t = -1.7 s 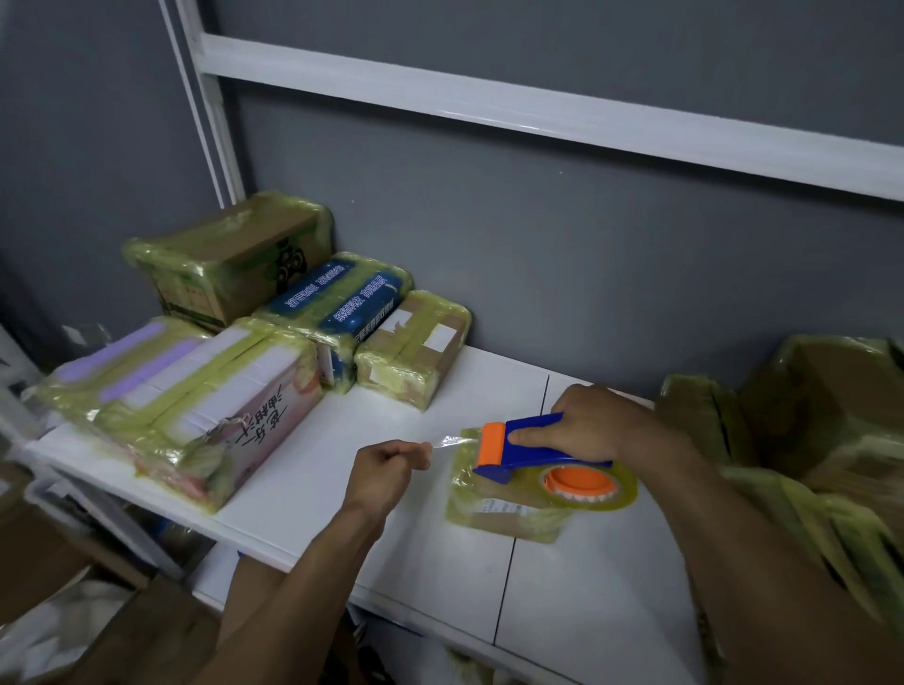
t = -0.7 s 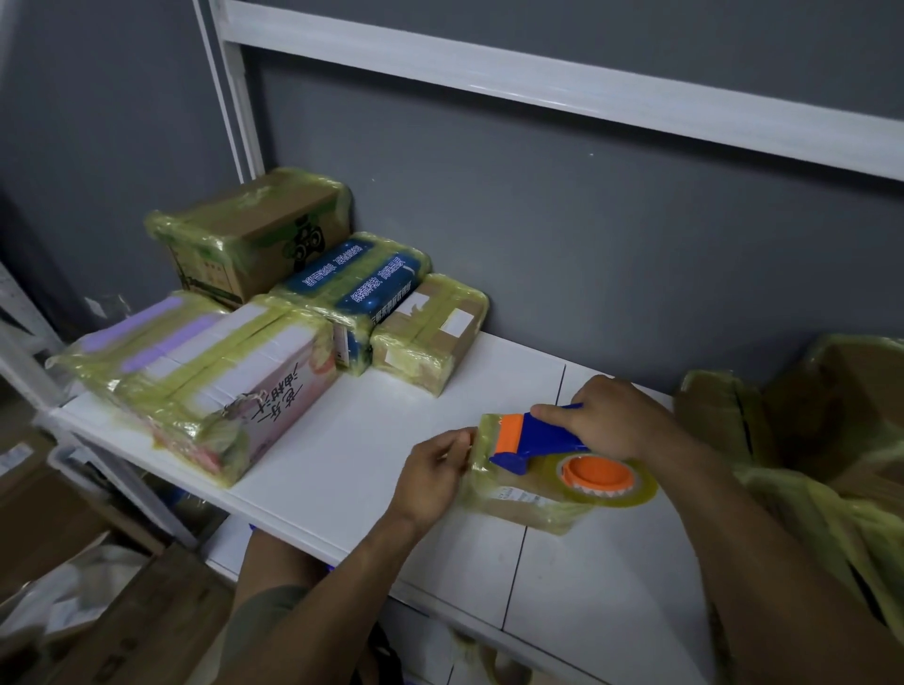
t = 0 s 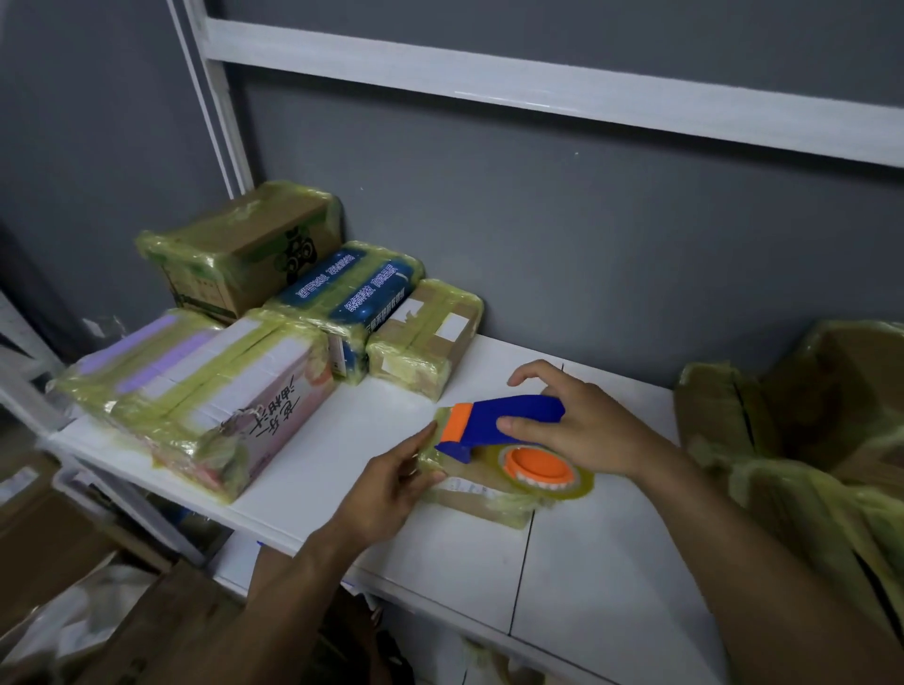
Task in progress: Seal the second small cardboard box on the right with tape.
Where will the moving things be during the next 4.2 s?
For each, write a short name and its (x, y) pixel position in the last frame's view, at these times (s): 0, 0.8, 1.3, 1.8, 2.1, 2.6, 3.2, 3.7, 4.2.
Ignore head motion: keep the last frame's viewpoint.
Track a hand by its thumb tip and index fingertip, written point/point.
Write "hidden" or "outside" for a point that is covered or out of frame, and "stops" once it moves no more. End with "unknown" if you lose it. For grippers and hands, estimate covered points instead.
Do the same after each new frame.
blue and orange tape dispenser: (514, 439) (530, 427) (509, 440) (505, 443) (519, 452) (511, 460) (499, 461) (528, 479) (521, 484)
small cardboard box with yellow tape: (480, 477) (472, 472) (449, 472) (446, 476) (445, 476) (430, 465) (424, 457) (433, 453) (424, 445)
left hand: (441, 473)/(438, 421) (449, 485)/(440, 430) (422, 485)/(421, 425) (447, 495)/(436, 427) (448, 494)/(436, 429) (424, 482)/(419, 417) (443, 496)/(428, 420) (442, 490)/(430, 414) (454, 484)/(459, 427)
right hand: (500, 426)/(508, 386) (520, 426)/(516, 379) (492, 442)/(496, 408) (492, 428)/(498, 405) (512, 441)/(515, 421) (503, 461)/(507, 424) (490, 469)/(501, 423) (525, 486)/(534, 442) (516, 494)/(528, 453)

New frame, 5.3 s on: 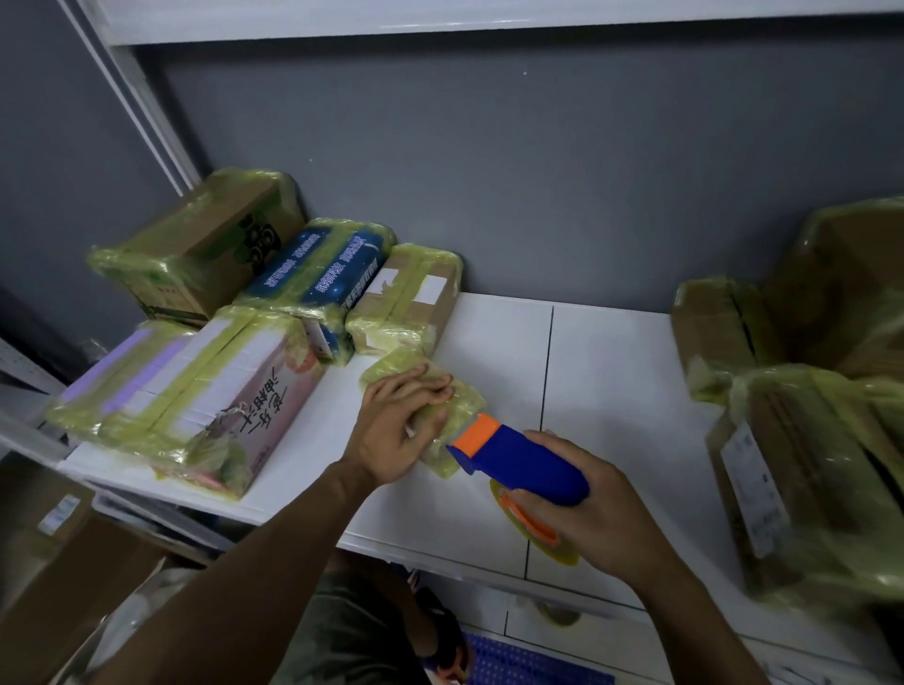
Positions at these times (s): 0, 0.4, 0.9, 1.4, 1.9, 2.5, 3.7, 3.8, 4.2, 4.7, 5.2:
blue and orange tape dispenser: (521, 470) (537, 476) (536, 489) (505, 459) (524, 477) (505, 471) (470, 442) (471, 443) (517, 436) (551, 447) (561, 461)
small cardboard box with yellow tape: (425, 410) (423, 410) (423, 409) (418, 392) (419, 387) (419, 387) (411, 382) (410, 381) (409, 388) (419, 393) (458, 391)
left hand: (443, 410)/(449, 388) (439, 407)/(450, 386) (470, 429)/(451, 393) (465, 415)/(448, 374) (459, 403)/(448, 371) (460, 407)/(446, 376) (454, 414)/(444, 372) (454, 412)/(443, 369) (456, 423)/(432, 368) (447, 435)/(434, 377) (463, 433)/(458, 366)
right hand: (517, 499)/(526, 436) (538, 504)/(542, 443) (529, 514)/(538, 457) (496, 479)/(503, 439) (514, 495)/(525, 448) (499, 487)/(501, 450) (453, 465)/(470, 442) (453, 465)/(471, 439) (497, 441)/(511, 417) (531, 472)/(565, 437) (545, 463)/(549, 475)

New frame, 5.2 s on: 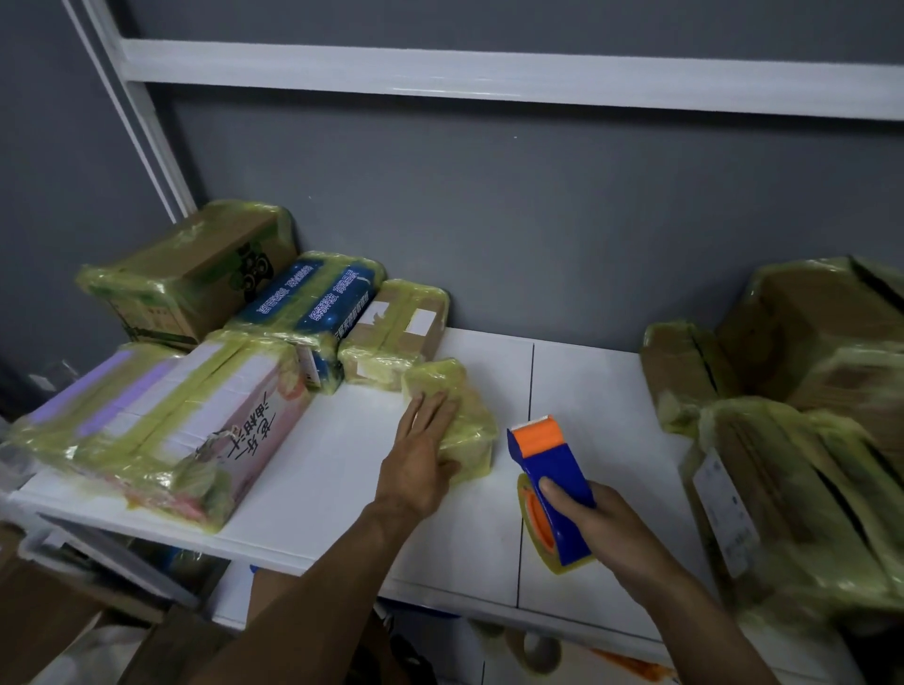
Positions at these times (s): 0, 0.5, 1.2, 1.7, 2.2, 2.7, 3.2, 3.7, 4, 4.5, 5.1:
blue and orange tape dispenser: (552, 484) (548, 482) (530, 484) (527, 476) (535, 470) (505, 449) (494, 442) (498, 445) (500, 445) (506, 447) (529, 450)
small cardboard box with yellow tape: (451, 418) (460, 413) (460, 413) (460, 413) (460, 413) (460, 413) (460, 413) (460, 413) (460, 413) (460, 413) (474, 414)
left hand: (455, 460)/(452, 394) (478, 424)/(482, 412) (481, 434)/(485, 438) (436, 425)/(444, 427) (400, 420)/(404, 421) (393, 438)/(391, 440) (400, 436)/(403, 436) (422, 430)/(404, 421) (436, 445)/(446, 423) (443, 461)/(433, 410) (450, 454)/(452, 408)
right hand: (539, 485)/(540, 500) (539, 495)/(553, 497) (525, 502)/(531, 485) (520, 477)/(544, 488) (522, 466)/(555, 476) (481, 452)/(530, 437) (472, 448)/(517, 419) (474, 452)/(518, 423) (476, 451)/(520, 425) (481, 453)/(522, 427) (507, 457)/(545, 432)

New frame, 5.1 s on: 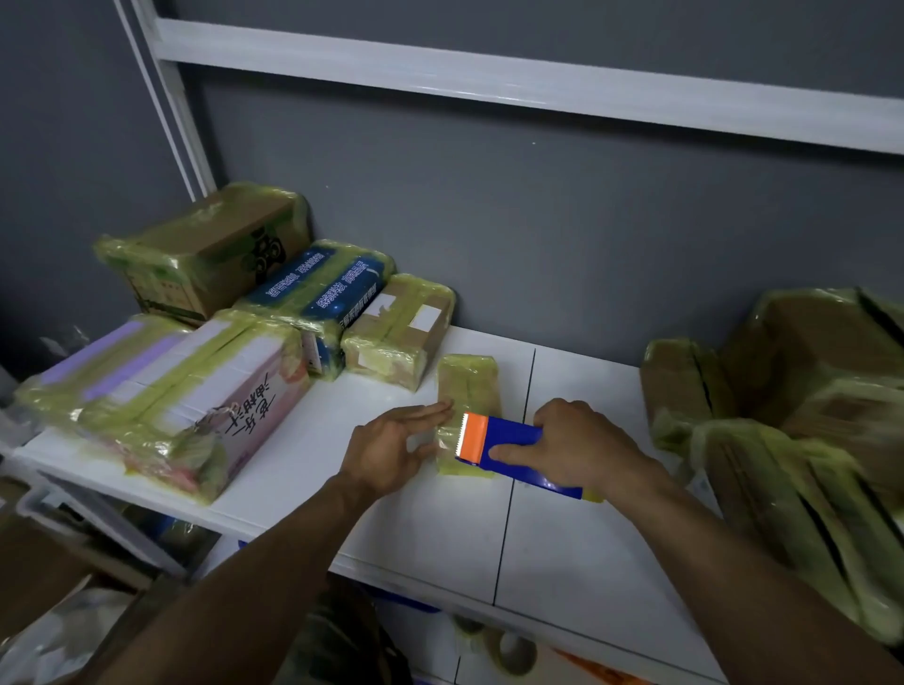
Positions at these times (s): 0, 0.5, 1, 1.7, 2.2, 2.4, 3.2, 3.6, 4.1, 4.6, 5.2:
blue and orange tape dispenser: (518, 452) (539, 443) (538, 446) (551, 451) (553, 451) (547, 452) (538, 466) (533, 475) (555, 495) (544, 489) (503, 464)
small cardboard box with yellow tape: (468, 412) (470, 410) (470, 408) (468, 415) (467, 412) (466, 409) (442, 410) stops
left hand: (441, 450)/(448, 405) (458, 462)/(452, 407) (452, 441)/(463, 409) (438, 441)/(461, 421) (461, 447)/(473, 418) (448, 442)/(467, 420) (441, 455)/(450, 422) (431, 446)/(439, 421) (425, 450)/(433, 429) (453, 458)/(441, 429) (448, 443)/(437, 407)
right hand: (496, 457)/(536, 436) (509, 447)/(557, 429) (508, 447)/(552, 430) (520, 456)/(567, 438) (520, 453)/(565, 439) (516, 451)/(559, 442) (506, 467)/(550, 458) (507, 473)/(547, 478) (530, 492)/(569, 499) (521, 487)/(561, 490) (488, 463)/(525, 457)

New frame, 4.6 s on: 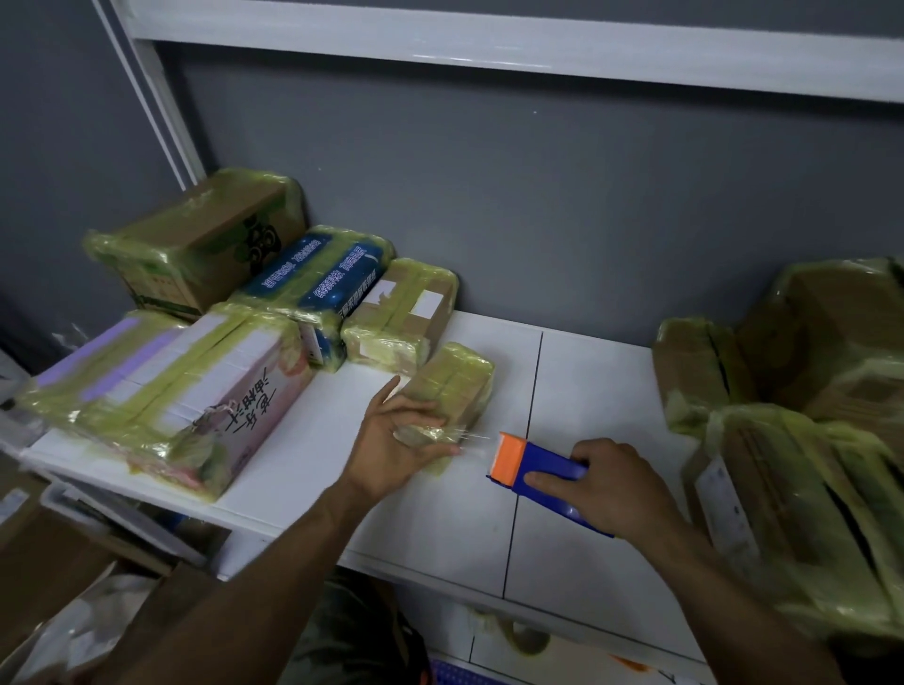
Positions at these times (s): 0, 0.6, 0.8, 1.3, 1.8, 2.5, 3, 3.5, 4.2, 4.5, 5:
blue and orange tape dispenser: (552, 480) (510, 454) (503, 448) (496, 441) (493, 439) (496, 436) (527, 443) (553, 444) (559, 444) (554, 440) (543, 466)
small cardboard box with yellow tape: (445, 404) (445, 402) (444, 395) (439, 388) (432, 389) (431, 393) (434, 406) (435, 426) (456, 418) (454, 413) (460, 402)
left hand: (457, 451)/(445, 421) (452, 435)/(439, 398) (463, 434)/(438, 382) (463, 424)/(432, 386) (462, 426)/(426, 394) (463, 426)/(426, 392) (452, 446)/(422, 401) (403, 441)/(430, 402) (459, 422)/(456, 395) (450, 457)/(464, 428) (470, 407)/(486, 414)
right hand: (528, 480)/(570, 481) (494, 454)/(533, 447) (486, 446)/(526, 444) (481, 438)/(521, 442) (481, 433)/(518, 439) (481, 431)/(519, 437) (515, 432)/(548, 456) (544, 426)/(563, 452) (549, 429)/(569, 463) (547, 432)/(574, 467) (531, 461)/(552, 477)

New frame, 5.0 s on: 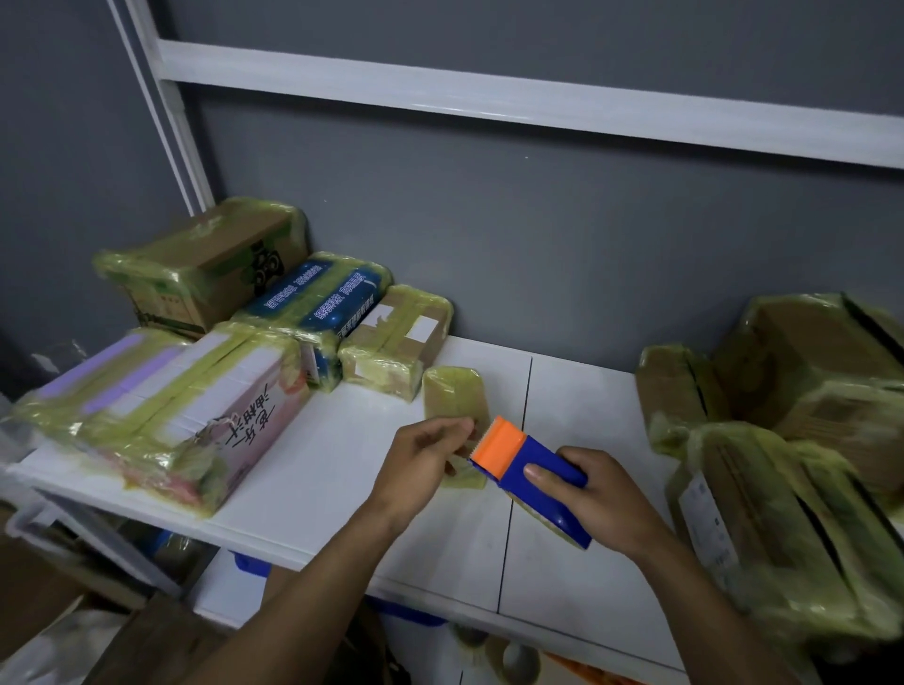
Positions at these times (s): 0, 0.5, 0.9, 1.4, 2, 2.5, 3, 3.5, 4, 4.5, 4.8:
blue and orange tape dispenser: (537, 477) (530, 481) (516, 479) (499, 463) (505, 474) (510, 461) (513, 447) stops
left hand: (469, 420)/(484, 427) (475, 435)/(482, 448) (437, 419)/(460, 452) (416, 415)/(425, 413) (392, 427)/(396, 427) (364, 436)/(368, 441) (402, 439)/(405, 450) (425, 430)/(431, 426) (429, 418)/(454, 414) (449, 442)/(450, 407) (447, 448)/(451, 422)
right hand: (526, 472)/(545, 489) (522, 478)/(541, 493) (510, 473)/(520, 485) (492, 460)/(517, 475) (483, 471)/(522, 482) (486, 463)/(527, 453) (483, 452)/(530, 430) (486, 448)/(528, 429) (489, 448)/(528, 434) (492, 448)/(530, 437) (490, 451)/(530, 442)

